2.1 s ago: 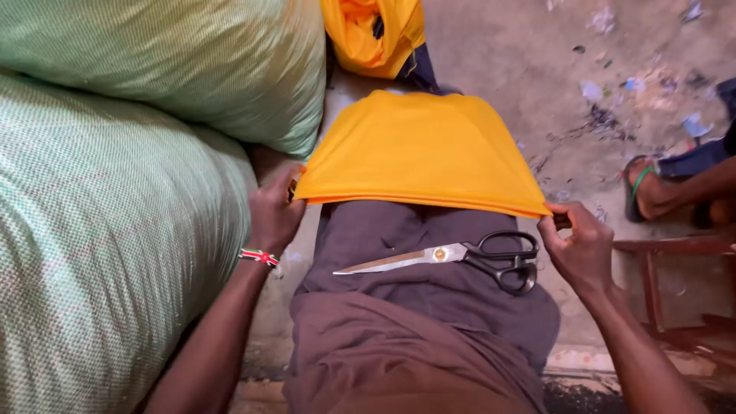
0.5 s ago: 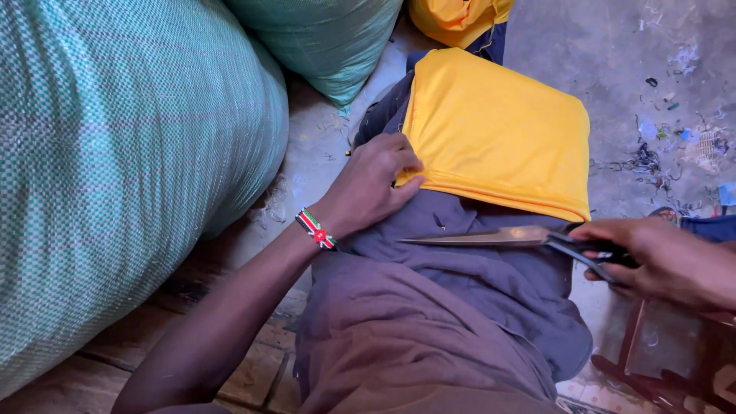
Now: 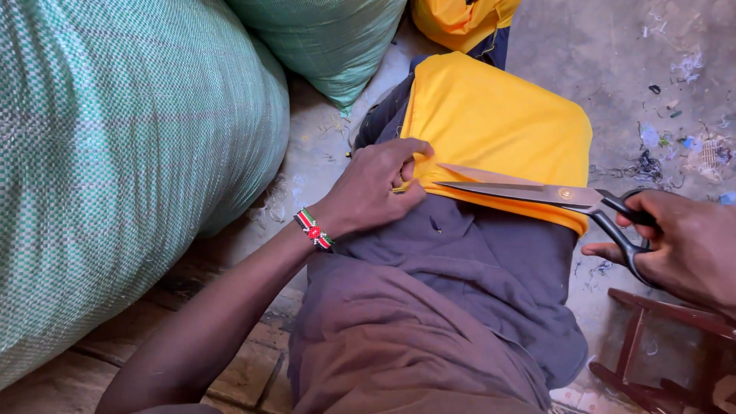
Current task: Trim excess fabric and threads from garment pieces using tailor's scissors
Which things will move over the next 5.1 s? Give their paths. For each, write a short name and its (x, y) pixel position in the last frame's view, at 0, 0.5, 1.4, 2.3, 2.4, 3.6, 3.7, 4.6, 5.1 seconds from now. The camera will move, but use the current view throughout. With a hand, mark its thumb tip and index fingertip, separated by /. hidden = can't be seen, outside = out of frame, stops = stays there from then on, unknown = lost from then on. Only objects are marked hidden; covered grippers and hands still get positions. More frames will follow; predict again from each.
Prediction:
black-handled tailor's scissors: (563, 195) (555, 196) (557, 193) (524, 160) (480, 137) (443, 128) (446, 128) (546, 172) (532, 170)
yellow garment with navy sleeves: (500, 138) (502, 139) (492, 137) (468, 121) (467, 113) (496, 119) (491, 114) (486, 119) (479, 123)
left hand: (414, 187)/(425, 157) (405, 174)/(411, 168) (401, 175)/(404, 177) (357, 184)/(363, 183) (341, 178)/(345, 178) (391, 163)/(390, 148) (418, 159)/(398, 143) (392, 155)/(389, 156) (389, 165)/(382, 170)
right hand: (596, 262)/(634, 227) (587, 251)/(623, 217) (591, 261)/(623, 236) (555, 228)/(583, 193) (501, 203)/(526, 167) (454, 180)/(472, 163) (453, 180)/(471, 164) (609, 221)/(612, 183) (611, 214)/(608, 178)

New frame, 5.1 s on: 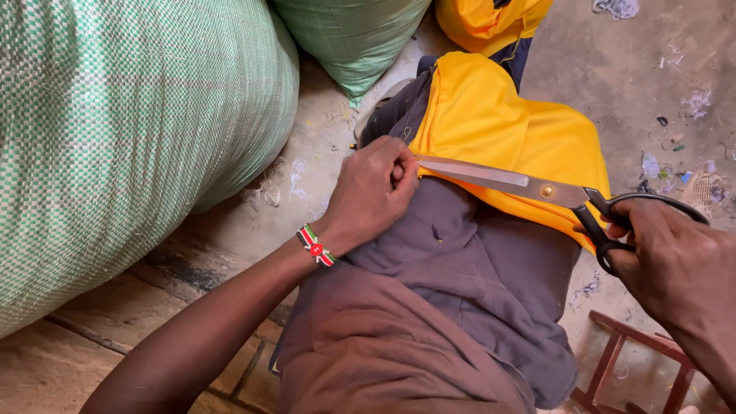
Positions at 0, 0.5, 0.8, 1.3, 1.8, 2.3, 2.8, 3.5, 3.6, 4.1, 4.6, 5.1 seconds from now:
black-handled tailor's scissors: (547, 191) (541, 195) (568, 188) (548, 177) (515, 161) (471, 118) (535, 44) (486, 73) (483, 79) (557, 169) (568, 175) (552, 168)
yellow garment with navy sleeves: (512, 138) (509, 135) (504, 131) (507, 130) (502, 123) (506, 115) (490, 132) (533, 136) (535, 140) (527, 134) (521, 131) (522, 130)
left hand: (411, 169)/(404, 174) (413, 172)/(408, 171) (409, 151)/(415, 115) (405, 143)/(405, 137) (400, 145)/(399, 138) (333, 127)/(309, 74) (412, 113)/(415, 79) (442, 125)/(450, 130) (443, 117)/(446, 127) (452, 136)/(450, 133) (434, 131)/(436, 128) (428, 133)/(431, 130)
right hand: (621, 244)/(624, 209) (613, 230)/(618, 219) (594, 237)/(628, 221) (592, 225)/(619, 199) (590, 195)/(596, 183) (481, 181)/(519, 152) (515, 110)/(534, 89) (482, 139)/(493, 129) (483, 143)/(492, 131) (563, 233)/(596, 215) (592, 239)/(630, 217) (589, 230)/(615, 205)

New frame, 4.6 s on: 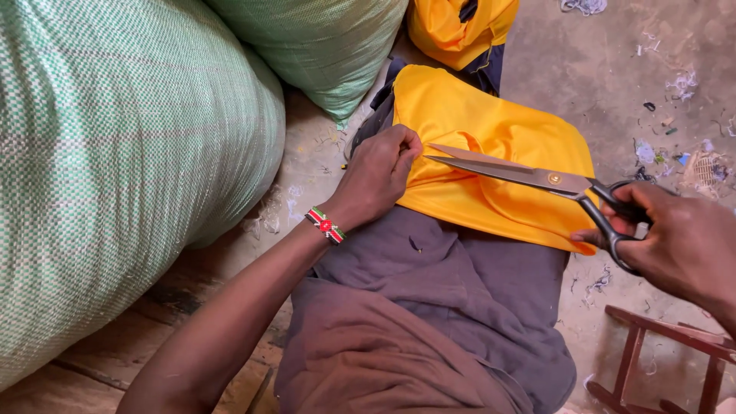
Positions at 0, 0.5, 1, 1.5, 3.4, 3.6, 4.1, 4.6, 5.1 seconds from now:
black-handled tailor's scissors: (553, 181) (537, 175) (534, 181) (522, 188) hidden outside (617, 223) (686, 254) (566, 222)
yellow garment with navy sleeves: (495, 147) (495, 147) (493, 148) (493, 152) (550, 56) (535, 103) (488, 156) (505, 176) (485, 181)
left hand: (411, 155)/(413, 152) (406, 158)/(407, 155) (402, 154)/(408, 151) (403, 146)/(405, 146) outside (419, 4)/outside (376, 181)/(365, 164) (369, 171)/(372, 148) (397, 205)/(390, 177)
right hand: (584, 243)/(619, 218) (580, 234)/(603, 206) (566, 240)/(597, 212) (554, 250)/(574, 217) unknown

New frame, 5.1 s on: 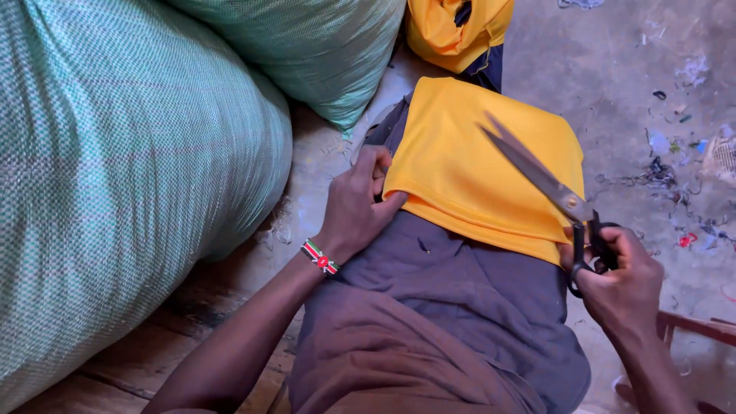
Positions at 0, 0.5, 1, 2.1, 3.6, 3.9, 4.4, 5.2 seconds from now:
black-handled tailor's scissors: (570, 202) (722, 278) hidden (662, 136) (472, 188) (467, 179) (460, 175) (522, 220)
yellow garment with navy sleeves: (483, 167) (520, 176) hidden (565, 181) (500, 151) (478, 147) (488, 142) (509, 150)
left hand: (398, 196)/(388, 169) (361, 171)/(361, 153) (461, 167)/(454, 136) (496, 160)/(512, 158) (355, 175)/(351, 164) (392, 176)/(385, 187) (437, 173)/(434, 154) (447, 193)/(446, 167)
right hand: (566, 254)/(590, 239) (713, 240)/(694, 229) unknown

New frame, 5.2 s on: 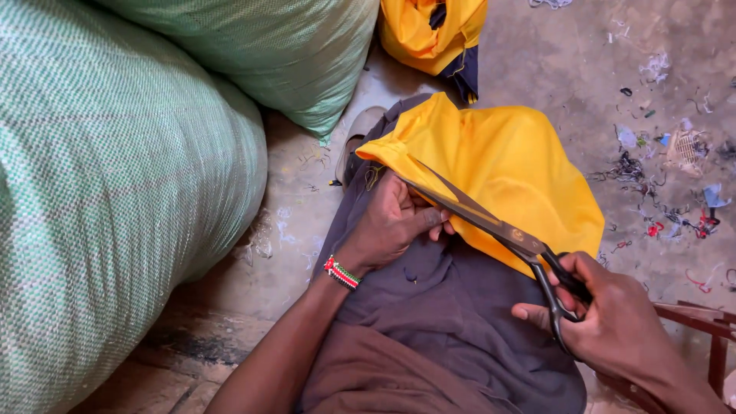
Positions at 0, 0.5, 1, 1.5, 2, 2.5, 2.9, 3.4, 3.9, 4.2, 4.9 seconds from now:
black-handled tailor's scissors: (515, 237) (515, 239) (497, 221) (507, 230) (511, 237) (511, 204) (514, 198) (508, 206) (518, 212) (513, 209) (522, 204)
left hand: (443, 216)/(440, 187) (447, 219)/(445, 191) (445, 223)/(441, 187) (435, 187)/(435, 156) (430, 187)/(433, 149) (444, 187)/(440, 161) (444, 189)/(445, 169) (431, 188)/(439, 174) (436, 191)/(435, 171) (440, 193)/(443, 179) (455, 203)/(454, 189)
right hand: (521, 319)/(554, 292) (520, 317)/(555, 306) (500, 302)/(543, 289) (506, 309)/(546, 296) (504, 313)/(544, 302) (507, 280)/(554, 253) (516, 279)/(566, 249) (506, 283)/(555, 250) (519, 285)/(568, 258) (512, 282)/(559, 257) (522, 270)/(554, 264)

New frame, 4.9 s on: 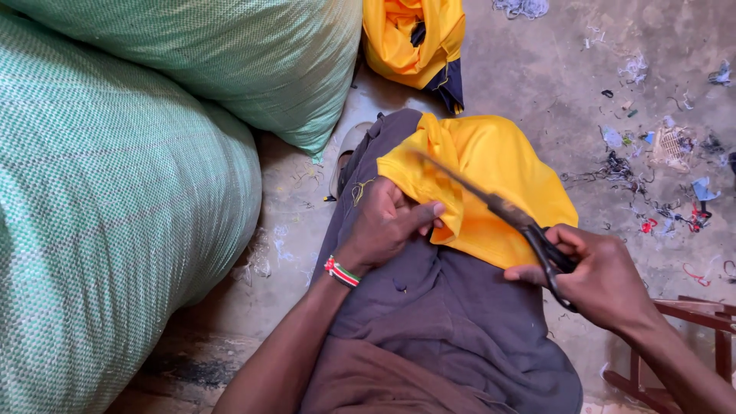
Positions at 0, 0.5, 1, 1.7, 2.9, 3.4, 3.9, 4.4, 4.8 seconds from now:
black-handled tailor's scissors: (509, 212) (626, 174) (730, 209) (563, 179) (541, 198) (503, 192) (531, 173) (525, 168) (538, 204)
yellow garment with navy sleeves: (489, 178) (536, 220) (576, 244) (468, 167) (471, 171) (472, 170) stops
left hand: (442, 216)/(440, 201) (483, 253)/(499, 242) (477, 142)/(480, 132) (356, 173)/(351, 194) (394, 167)/(397, 170) (400, 170)/(409, 163) (369, 144)/(352, 148) (426, 175)/(429, 174) (420, 167)/(418, 170)
right hand: (514, 277)/(545, 269) (591, 237)/(600, 230) (667, 281)/(687, 275) (545, 244)/(570, 237) (564, 263)/(611, 239) (575, 246)/(588, 213) (517, 230)/(541, 237) (510, 227)/(538, 238) (545, 274)/(594, 256)

